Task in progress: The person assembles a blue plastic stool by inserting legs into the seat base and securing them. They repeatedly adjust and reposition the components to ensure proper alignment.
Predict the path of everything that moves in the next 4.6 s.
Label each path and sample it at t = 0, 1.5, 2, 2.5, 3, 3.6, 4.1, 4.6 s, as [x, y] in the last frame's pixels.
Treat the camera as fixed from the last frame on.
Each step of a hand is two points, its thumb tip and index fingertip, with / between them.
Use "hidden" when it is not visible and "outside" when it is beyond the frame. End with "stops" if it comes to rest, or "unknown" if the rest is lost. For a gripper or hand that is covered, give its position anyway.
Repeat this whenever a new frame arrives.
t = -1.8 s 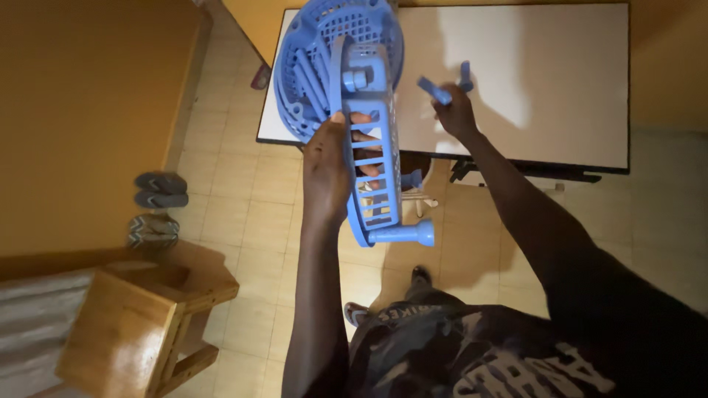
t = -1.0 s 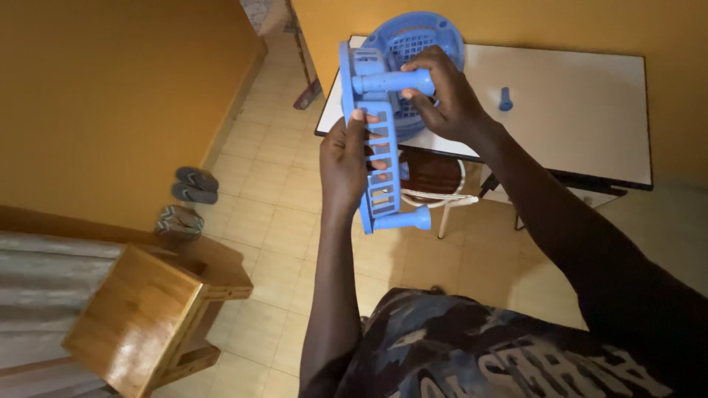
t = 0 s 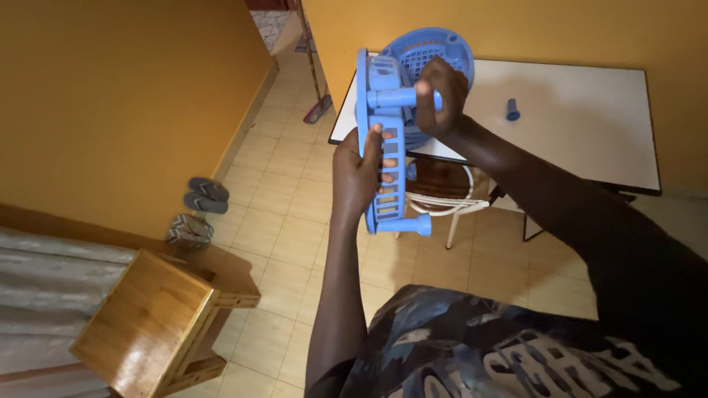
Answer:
round blue plastic lattice base: [383, 138] [343, 136] [361, 156] [344, 143] [352, 156] [350, 154] [354, 134] [387, 100]
short flared blue leg: [406, 98] [362, 121] [370, 131] [364, 130] [367, 136] [369, 141] [378, 150] [416, 174]
left hand: [377, 127]/[389, 140] [314, 116]/[344, 127] [327, 118]/[347, 121] [326, 130]/[336, 126] [326, 129]/[336, 121] [325, 134]/[332, 120] [343, 150]/[352, 146] [345, 65]/[373, 73]
right hand: [417, 78]/[418, 78] [383, 93]/[382, 105] [382, 98]/[381, 115] [377, 96]/[376, 121] [380, 115]/[391, 126] [381, 123]/[390, 129] [390, 135]/[394, 141] [432, 153]/[435, 157]

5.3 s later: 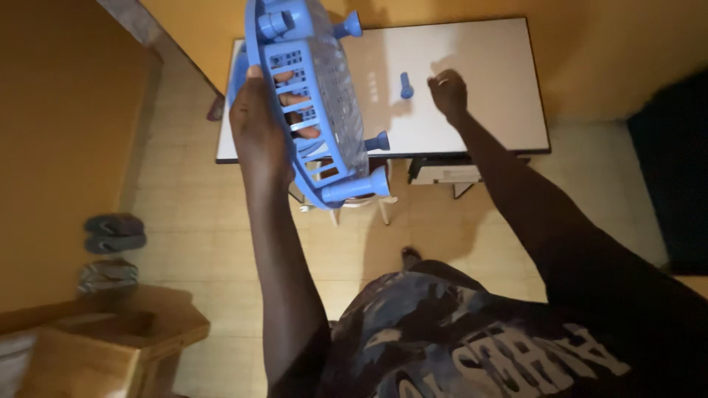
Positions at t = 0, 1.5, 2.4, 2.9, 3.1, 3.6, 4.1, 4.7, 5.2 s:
round blue plastic lattice base: [310, 99] [137, 228] outside outside outside outside outside [21, 328] [28, 389]
short flared blue leg: [357, 188] [269, 270] outside outside outside hidden hidden hidden hidden
short flared blue leg: [406, 85] [204, 109] [12, 296] outside outside [30, 372] hidden hidden hidden
left hand: [250, 70]/[289, 76] [167, 185]/[183, 177] [22, 388]/[23, 393] outside outside outside [93, 365]/[95, 361] [106, 349]/[103, 342] [84, 261]/[106, 234]
right hand: [426, 78]/[434, 78] [203, 87]/[211, 88] outside/[25, 289] outside outside outside/[12, 319] [70, 336]/[74, 334] [92, 321]/[105, 316] [77, 280]/[78, 252]

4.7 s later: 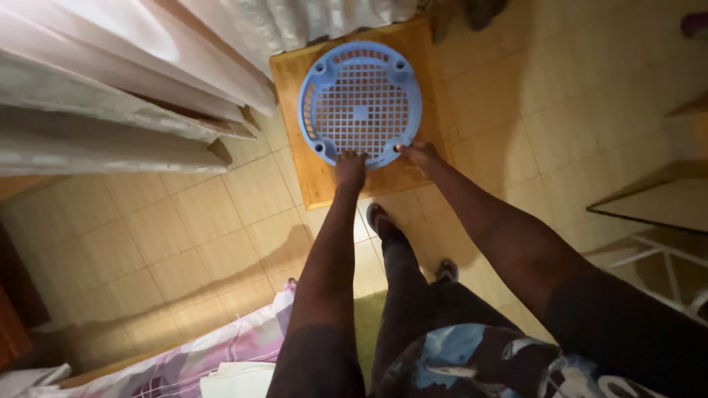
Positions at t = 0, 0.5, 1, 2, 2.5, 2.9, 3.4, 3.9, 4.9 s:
round blue plastic lattice base: [361, 106] [330, 160] [330, 160] [330, 160] [330, 160] [330, 160] [330, 160] [330, 160] [329, 124]
long blue plastic tube: hidden hidden hidden outside outside [574, 157] [304, 233] [321, 217] [324, 182]
long blue plastic tube: hidden hidden hidden outside outside outside [468, 212] [383, 156] [395, 134]
left hand: [364, 165]/[365, 156] [529, 138]/[551, 119] outside outside outside [588, 134]/[591, 123] [288, 212]/[299, 214] [313, 199]/[314, 197] [322, 170]/[329, 166]
right hand: [393, 145]/[394, 145] [544, 174]/[553, 134] outside outside outside outside [503, 197]/[502, 200] [397, 164]/[404, 159] [409, 144]/[414, 132]

